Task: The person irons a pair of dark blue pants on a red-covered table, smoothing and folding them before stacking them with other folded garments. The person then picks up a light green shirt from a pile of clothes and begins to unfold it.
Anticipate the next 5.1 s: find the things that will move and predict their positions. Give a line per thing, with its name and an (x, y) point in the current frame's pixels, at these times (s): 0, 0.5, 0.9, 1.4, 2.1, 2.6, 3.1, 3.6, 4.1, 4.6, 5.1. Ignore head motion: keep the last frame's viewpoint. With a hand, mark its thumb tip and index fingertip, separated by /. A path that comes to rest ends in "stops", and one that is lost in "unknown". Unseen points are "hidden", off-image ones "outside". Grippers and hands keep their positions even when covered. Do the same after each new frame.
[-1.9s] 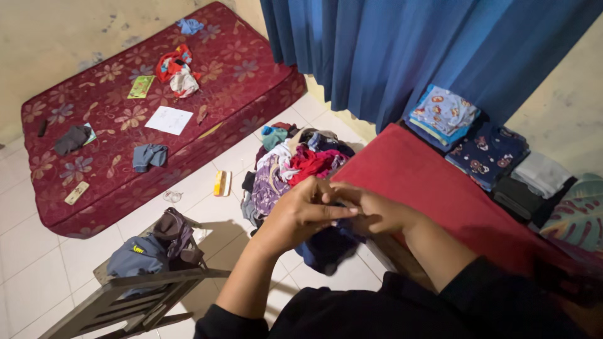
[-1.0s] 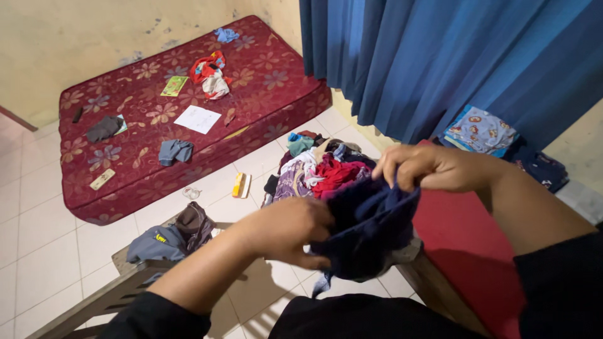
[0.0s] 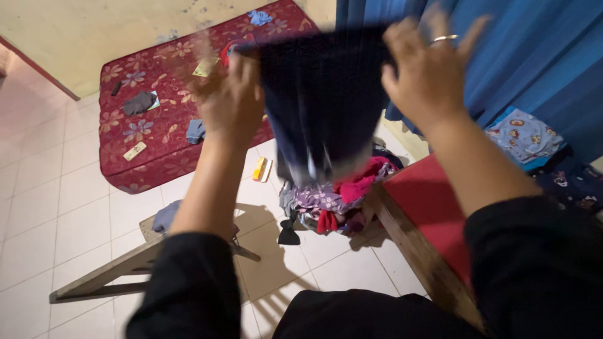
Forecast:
dark blue pants with patterned hem: (322, 104) (325, 233) (344, 197) (512, 207) (491, 249) (467, 242) (471, 237) (460, 236) stops
black electric iron: hidden hidden hidden hidden outside outside outside outside (596, 293) (575, 329) outside
left hand: (251, 80)/(246, 73) (287, 205)/(281, 202) (326, 172)/(315, 158) (580, 223)/outside (430, 202)/(428, 204) (437, 180)/(429, 176) (435, 183)/(431, 173) (459, 215)/(446, 211) (492, 301)/(494, 298) (467, 298)/(468, 295) (467, 290)/(460, 272)
right hand: (386, 69)/(389, 45) (359, 193)/(356, 184) (423, 168)/(423, 156) outside (495, 184)/(502, 166) (589, 317)/(590, 323) (552, 315)/(553, 320) outside (586, 307)/(587, 291) outside/(553, 329) outside/(559, 335)

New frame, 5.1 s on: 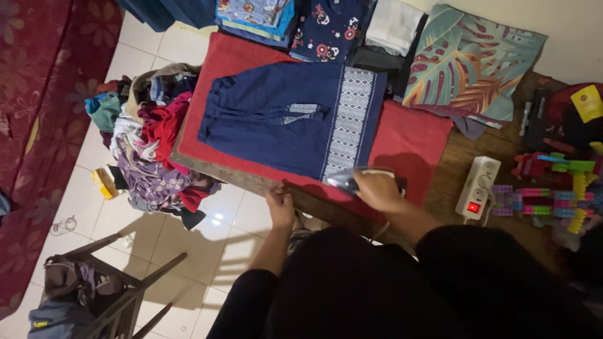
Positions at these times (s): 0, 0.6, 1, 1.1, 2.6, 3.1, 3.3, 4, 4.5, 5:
dark blue pants with patterned hem: (292, 118) (292, 118) (292, 118) (292, 118) (292, 118) (292, 118) (292, 118) (292, 118) (292, 118) (307, 116)
black electric iron: (363, 183) (386, 192) (404, 163) (402, 162) (341, 178) (346, 191) (344, 183) (324, 150) (297, 156) (300, 136)
left hand: (289, 191)/(277, 180) (292, 199)/(300, 172) (302, 195)/(301, 169) (302, 196)/(300, 170) (259, 219)/(248, 198) (252, 213)/(242, 194) (254, 206)/(246, 186) (246, 189)/(246, 182) (210, 153)/(219, 161) (195, 109)/(186, 111)
right hand: (357, 188)/(358, 174) (389, 199)/(378, 182) (401, 164)/(413, 152) (400, 167)/(420, 147) (344, 181)/(344, 176) (345, 199)/(345, 185) (348, 193)/(347, 182) (325, 152)/(330, 141) (305, 157)/(310, 148) (302, 141)/(312, 134)

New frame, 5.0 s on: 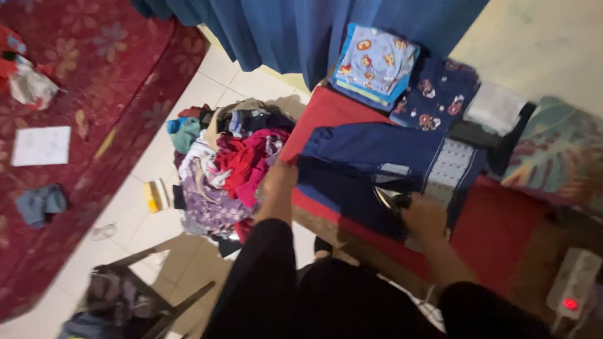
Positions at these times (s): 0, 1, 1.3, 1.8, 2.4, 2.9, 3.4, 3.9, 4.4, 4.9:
dark blue pants with patterned hem: (382, 174) (370, 172) (367, 177) (374, 177) (368, 175) (371, 166) stops
black electric iron: (403, 205) (360, 193) (345, 195) (324, 184) (348, 199) (395, 228) (427, 237) (444, 251) (496, 227) (503, 234)
left hand: (296, 154)/(284, 153) (284, 175)/(273, 165) (285, 174)/(278, 167) (284, 177)/(278, 169) (283, 174)/(279, 172) (304, 178)/(291, 160) (367, 210)/(361, 182) (368, 209)/(362, 181) (345, 196)/(329, 188) (303, 163)/(294, 169)
right hand: (400, 209)/(410, 204) (358, 197)/(366, 189) (344, 200)/(351, 193) (321, 184)/(326, 177) (348, 199)/(350, 195) (399, 230)/(403, 225) (430, 242)/(428, 234) (441, 258)/(440, 254) (497, 217)/(510, 213) (427, 232)/(441, 226)

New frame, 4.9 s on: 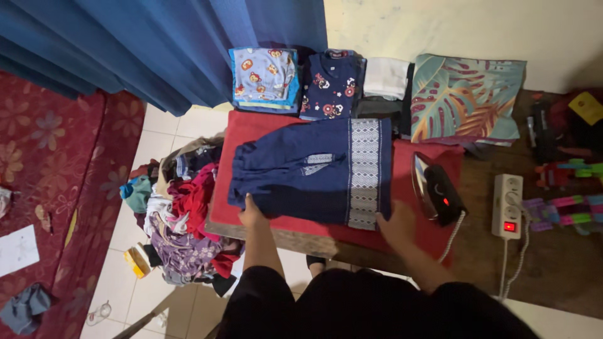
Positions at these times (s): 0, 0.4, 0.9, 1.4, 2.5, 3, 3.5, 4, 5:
dark blue pants with patterned hem: (313, 171) (308, 173) (320, 208) (325, 207) (324, 207) (321, 205) (322, 206) (324, 205) (322, 200)
black electric iron: (438, 190) (438, 190) (438, 190) (438, 190) (438, 190) (438, 190) (438, 190) (438, 190) (416, 179)
left hand: (247, 189)/(245, 196) (234, 187)/(230, 179) (241, 222)/(251, 222) (246, 185)/(244, 185) (246, 177)/(246, 170) (247, 176)/(247, 169) (242, 183)/(244, 175) (245, 177)/(241, 178) (247, 180)/(237, 178)
right hand: (378, 211)/(390, 201) (369, 197)/(375, 190) (386, 244)/(404, 226) (396, 182)/(395, 172) (387, 161)/(398, 153) (394, 159)/(408, 154) (414, 160)/(422, 159) (400, 151)/(405, 144) (418, 179)/(432, 169)

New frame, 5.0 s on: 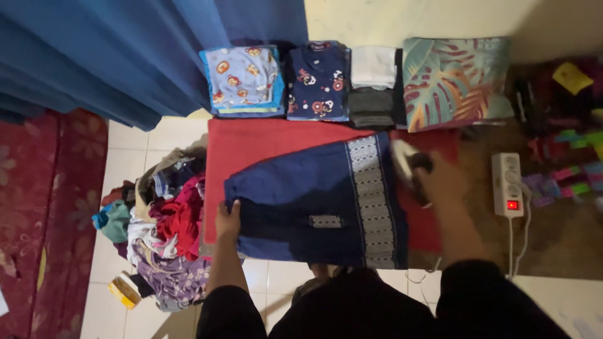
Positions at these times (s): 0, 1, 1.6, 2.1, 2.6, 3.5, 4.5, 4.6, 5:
dark blue pants with patterned hem: (318, 202) (317, 206) (317, 213) (311, 222) (312, 211) (317, 216) (316, 201) stops
black electric iron: (415, 172) (375, 155) (324, 189) (293, 204) (274, 192) (285, 208) (329, 213) (334, 218) (300, 218)
left hand: (238, 194)/(227, 193) (239, 200)/(230, 200) (239, 207)/(227, 205) (239, 216)/(224, 207) (246, 233)/(236, 225) (251, 237)/(237, 228) (249, 231)/(233, 219) (249, 231)/(232, 219) (244, 242)/(233, 229)
right hand: (416, 171)/(428, 160) (378, 150)/(385, 142) (328, 188)/(330, 184) (293, 204)/(290, 195) (273, 192)/(277, 186) (290, 212)/(289, 203) (329, 225)/(332, 214) (336, 225)/(334, 216) (303, 233)/(300, 214)

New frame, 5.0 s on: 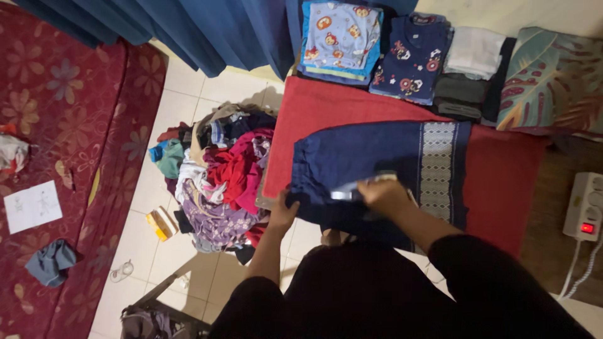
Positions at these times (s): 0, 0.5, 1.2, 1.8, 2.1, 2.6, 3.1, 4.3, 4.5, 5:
dark blue pants with patterned hem: (377, 174) (375, 180) (367, 186) (385, 187) (399, 191) (438, 220) (405, 264) (309, 335) (310, 338) outside
black electric iron: (363, 191) (354, 174) (429, 195) (508, 173) (521, 155) (498, 159) stops
left hand: (298, 201)/(289, 186) (292, 208)/(285, 197) (290, 192)/(287, 189) (312, 180)/(323, 177) (342, 191)/(342, 173) (406, 213)/(396, 180) (389, 268)/(395, 208) (237, 319)/(243, 284) outside/(222, 332) outside
right hand: (363, 206)/(364, 187) (355, 169)/(358, 164) (441, 192)/(448, 192) (522, 164)/(538, 159) (536, 173)/(565, 158) (501, 213)/(506, 204) outside/(458, 323) (379, 294)/(348, 279) (385, 281)/(357, 269) (423, 328)/(421, 333)

